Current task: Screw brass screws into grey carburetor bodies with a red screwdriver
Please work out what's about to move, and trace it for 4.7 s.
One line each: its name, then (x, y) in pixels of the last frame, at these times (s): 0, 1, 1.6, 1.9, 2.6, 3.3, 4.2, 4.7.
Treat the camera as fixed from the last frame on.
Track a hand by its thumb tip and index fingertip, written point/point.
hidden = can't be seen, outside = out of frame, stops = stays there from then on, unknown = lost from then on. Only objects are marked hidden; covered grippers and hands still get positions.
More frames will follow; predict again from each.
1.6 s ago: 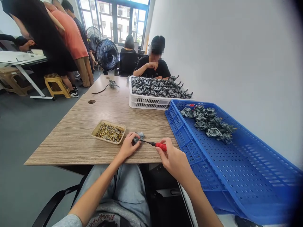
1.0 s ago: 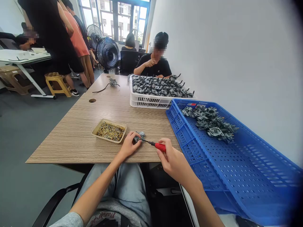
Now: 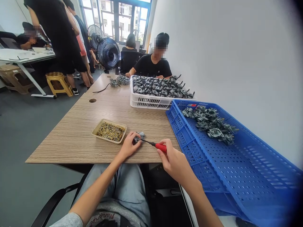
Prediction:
red-handled screwdriver: (156, 145) (158, 144) (163, 139) (155, 143) (146, 140) outside outside outside
grey carburetor body: (139, 137) (139, 137) (141, 139) (138, 135) (141, 133) outside hidden hidden
left hand: (140, 141)/(141, 139) (140, 140)/(141, 138) (141, 141)/(141, 138) (137, 137)/(136, 131) (136, 137)/(137, 129) (140, 142)/(143, 137) stops
right hand: (159, 149)/(160, 145) (160, 145)/(163, 145) (165, 136)/(167, 141) (156, 143)/(156, 148) (147, 140)/(147, 144) outside unknown

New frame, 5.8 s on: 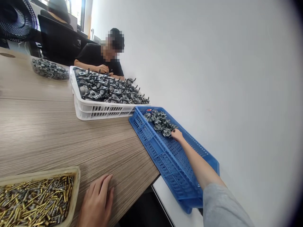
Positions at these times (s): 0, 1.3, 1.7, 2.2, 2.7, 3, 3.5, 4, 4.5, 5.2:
red-handled screwdriver: hidden (166, 137) (131, 169) (123, 179) (117, 184) (112, 182) (125, 187) (146, 166) stops
grey carburetor body: (168, 131) (154, 138) (118, 174) (110, 180) (112, 183) (110, 183) (112, 185) (112, 187) stops
left hand: (111, 189)/(114, 176) (111, 188)/(110, 178) (115, 192)/(106, 175) (109, 189)/(107, 177) (107, 194)/(113, 173) (111, 192)/(109, 173) (103, 194)/(107, 172) (105, 200)/(105, 175) outside/(88, 208) (49, 207)/(54, 207)
right hand: (169, 131)/(171, 130) (162, 139)/(158, 137) (126, 171)/(122, 167) (119, 180)/(115, 173) (120, 186)/(113, 179) (120, 182)/(111, 179) (119, 188)/(117, 182) (141, 171)/(139, 169) stops

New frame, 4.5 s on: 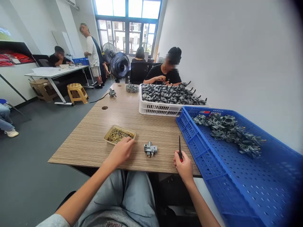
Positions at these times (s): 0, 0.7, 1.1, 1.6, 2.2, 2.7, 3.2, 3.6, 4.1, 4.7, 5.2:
red-handled screwdriver: (180, 153) (180, 152) (180, 152) (180, 153) (181, 152) (181, 152) (181, 153) (180, 155) (170, 155) (157, 153) (155, 148)
brass screw: hidden hidden hidden hidden (150, 144) (150, 146) (151, 150) hidden hidden hidden hidden
left hand: (132, 146)/(138, 145) (126, 140)/(127, 141) (128, 140)/(128, 141) (134, 138)/(135, 137) (149, 145)/(151, 145) (150, 147)/(152, 147) (152, 151)/(152, 150) (151, 152)/(152, 152) (150, 153)/(151, 151) stops
right hand: (175, 152)/(175, 153) (176, 152)/(174, 153) (176, 152)/(175, 154) (176, 152)/(175, 153) (175, 151)/(175, 154) (176, 151)/(175, 153) (176, 156)/(178, 149) (180, 156)/(180, 155) (170, 156)/(171, 155) (159, 155)/(160, 150) (156, 150)/(162, 151)

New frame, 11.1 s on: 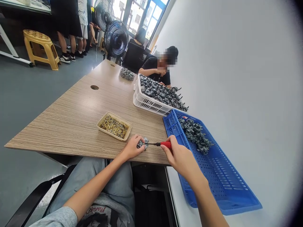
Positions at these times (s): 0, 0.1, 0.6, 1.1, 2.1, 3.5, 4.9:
red-handled screwdriver: (160, 144) (161, 144) (161, 145) (166, 141) (168, 149) (168, 150) (196, 133)
grey carburetor body: (143, 144) (143, 144) (143, 143) (143, 142) (145, 143) (143, 135) (188, 138)
left hand: (145, 146)/(145, 144) (145, 146)/(145, 143) (145, 146)/(145, 143) (144, 145)/(144, 138) (144, 141)/(145, 136) (141, 136)/(141, 131) (144, 141)/(144, 137)
right hand: (164, 145)/(167, 146) (164, 145)/(167, 146) (164, 146)/(165, 144) (167, 138)/(171, 142) (173, 147)/(173, 152) (164, 146)/(164, 151) (192, 132)/(193, 135)

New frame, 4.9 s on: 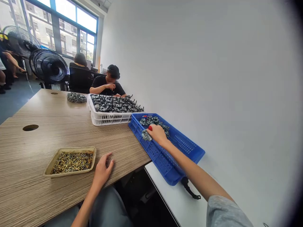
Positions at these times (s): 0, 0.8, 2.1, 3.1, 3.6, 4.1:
red-handled screwdriver: (150, 129) (277, 216) (217, 153) (145, 119) (144, 120) (151, 118)
grey carburetor body: (147, 135) outside hidden hidden hidden hidden
right hand: (147, 129)/(149, 131) (272, 214)/(272, 219) (213, 152)/(216, 156) (142, 121)/(144, 120) (143, 122)/(144, 122) (148, 121)/(150, 121)

